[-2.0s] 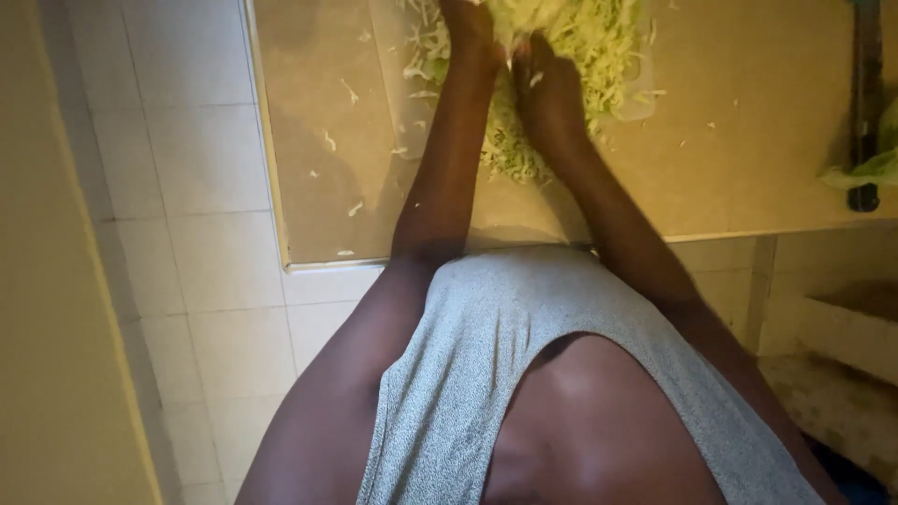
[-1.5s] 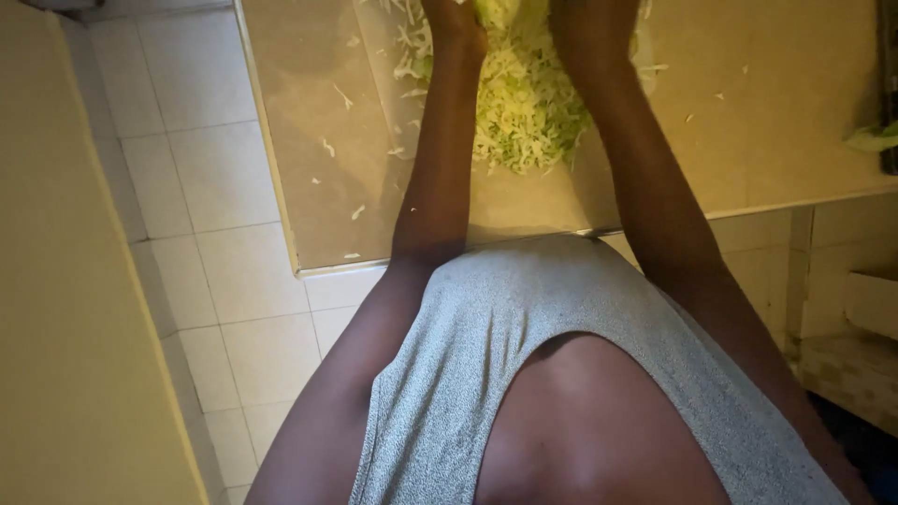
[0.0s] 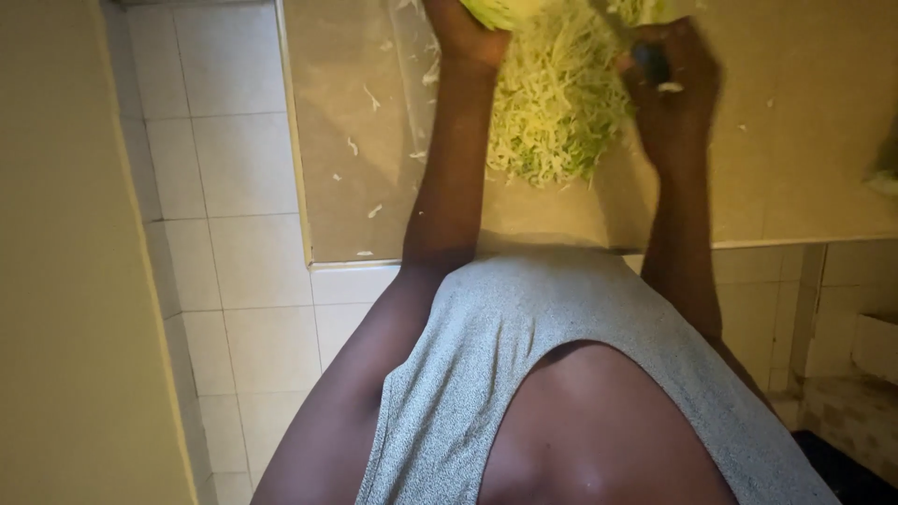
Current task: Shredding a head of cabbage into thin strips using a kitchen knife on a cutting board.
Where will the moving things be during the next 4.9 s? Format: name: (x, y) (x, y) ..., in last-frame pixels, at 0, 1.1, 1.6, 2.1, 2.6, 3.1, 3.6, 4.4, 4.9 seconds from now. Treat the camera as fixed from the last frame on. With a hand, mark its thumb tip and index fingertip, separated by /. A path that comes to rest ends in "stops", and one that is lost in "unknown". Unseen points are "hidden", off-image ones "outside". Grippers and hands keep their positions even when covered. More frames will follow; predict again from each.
pale green cabbage wedge: hidden (548, 0) (577, 14) outside outside outside outside outside outside
blue-handled kitchen knife: (624, 34) (635, 31) (634, 33) outside outside outside outside outside outside
right hand: (626, 59)/(630, 48) outside (605, 26)/outside (612, 7)/(598, 51) outside/(581, 79) (576, 24)/(607, 18) outside/(620, 40) (584, 24)/(591, 29) (564, 18)/(577, 82)

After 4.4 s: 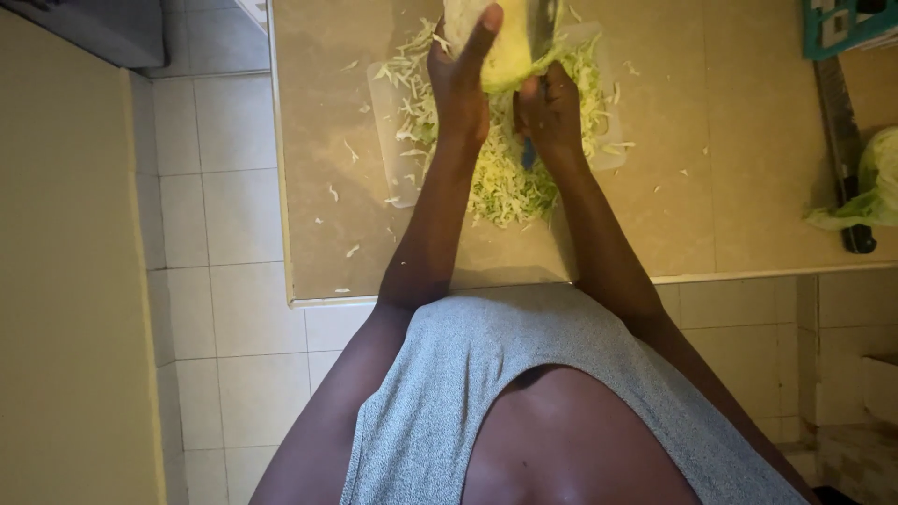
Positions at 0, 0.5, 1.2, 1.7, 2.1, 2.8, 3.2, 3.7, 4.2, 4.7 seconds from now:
pale green cabbage wedge: (498, 39) (489, 38) (522, 44) (505, 44) (501, 36) (482, 32) (529, 40) (512, 44) (505, 40) (494, 26)
blue-handled kitchen knife: (542, 39) (511, 46) (583, 48) (548, 34) (535, 36) (537, 53) (583, 52) (535, 33) (534, 28) (482, 33)
left hand: (495, 23)/(450, 11) (489, 24)/outside (500, 28)/outside (492, 20)/outside (490, 20)/(468, 9) (460, 6)/outside (505, 18)/outside (488, 19)/outside (483, 25)/outside (473, 29)/(433, 5)
right hand: (522, 83)/(534, 87) (506, 78)/(524, 129) (546, 57)/(572, 58) (534, 68)/(540, 93) (505, 84)/(535, 94) (504, 74)/(537, 78) (526, 77)/(584, 55) (525, 72)/(541, 88) (504, 78)/(516, 70) (501, 86)/(510, 109)

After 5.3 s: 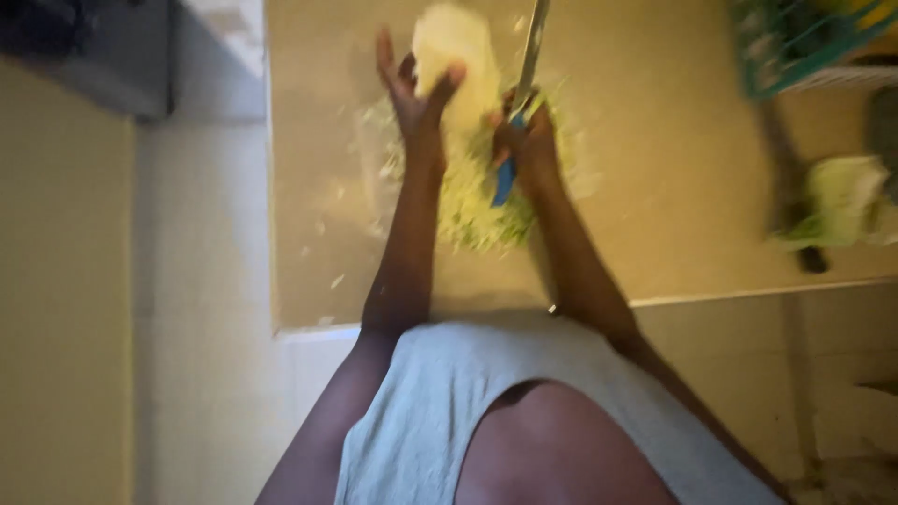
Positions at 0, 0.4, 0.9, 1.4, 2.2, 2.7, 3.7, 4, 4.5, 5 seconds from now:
pale green cabbage wedge: (456, 63) (470, 77) (501, 136) (466, 125) (483, 170) (494, 169) (484, 163) (482, 164) (480, 164) (489, 166)
blue-handled kitchen knife: (525, 87) (554, 65) (567, 78) (475, 64) (516, 154) (518, 111) (515, 126) (533, 135) (512, 159) (494, 147)
left hand: (457, 68)/(387, 30) (442, 95)/(433, 51) (523, 155)/(503, 75) (489, 129)/(459, 59) (502, 194)/(495, 114) (507, 191)/(480, 131) (510, 197)/(495, 118) (507, 196)/(494, 115) (505, 197)/(495, 123) (503, 189)/(471, 162)
right hand: (489, 115)/(508, 103) (508, 107)/(526, 74) (524, 92)/(539, 71) (537, 91)/(519, 79) (568, 117)/(571, 113) (572, 92)/(574, 112) (575, 108)/(564, 108) (587, 119)/(574, 115) (557, 123)/(548, 123) (547, 114)/(546, 121)

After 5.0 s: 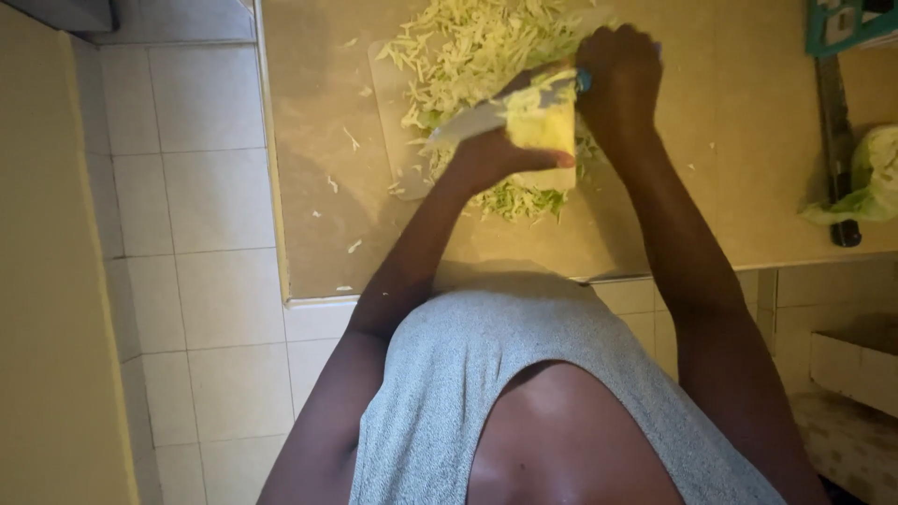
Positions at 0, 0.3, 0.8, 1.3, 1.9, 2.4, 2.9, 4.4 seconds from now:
blue-handled kitchen knife: (530, 101) (556, 73) (550, 113) (540, 86) (550, 123) (529, 133) (521, 100) (532, 126)
left hand: (567, 161)/(512, 120) (565, 143)/(539, 59) (572, 166)/(568, 73) (573, 161)/(563, 67) (561, 151)/(539, 53) (565, 169)/(557, 71) (560, 153)/(541, 73) (565, 160)/(550, 62)
right hand: (596, 63)/(596, 72) (624, 67)/(609, 65) (600, 73)/(603, 72) (596, 76)/(593, 64) (617, 98)/(609, 97) (580, 72)/(580, 81) (574, 57)/(578, 69) (571, 65)/(571, 76)

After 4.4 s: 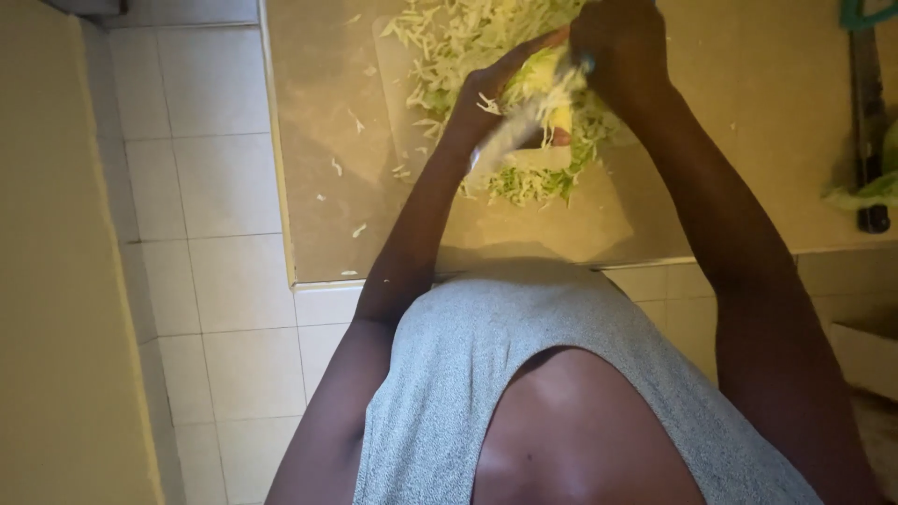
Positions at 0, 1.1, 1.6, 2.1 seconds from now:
pale green cabbage wedge: (542, 101) (521, 73) (521, 72) (534, 88)
blue-handled kitchen knife: (542, 104) (529, 124) (534, 125) (532, 107)
left hand: (574, 137)/(560, 30) (534, 112)/(539, 18) (536, 106)/(531, 16) (562, 130)/(553, 30)
right hand: (584, 39)/(584, 50) (576, 64)/(566, 82) (578, 79)/(571, 84) (576, 45)/(579, 65)

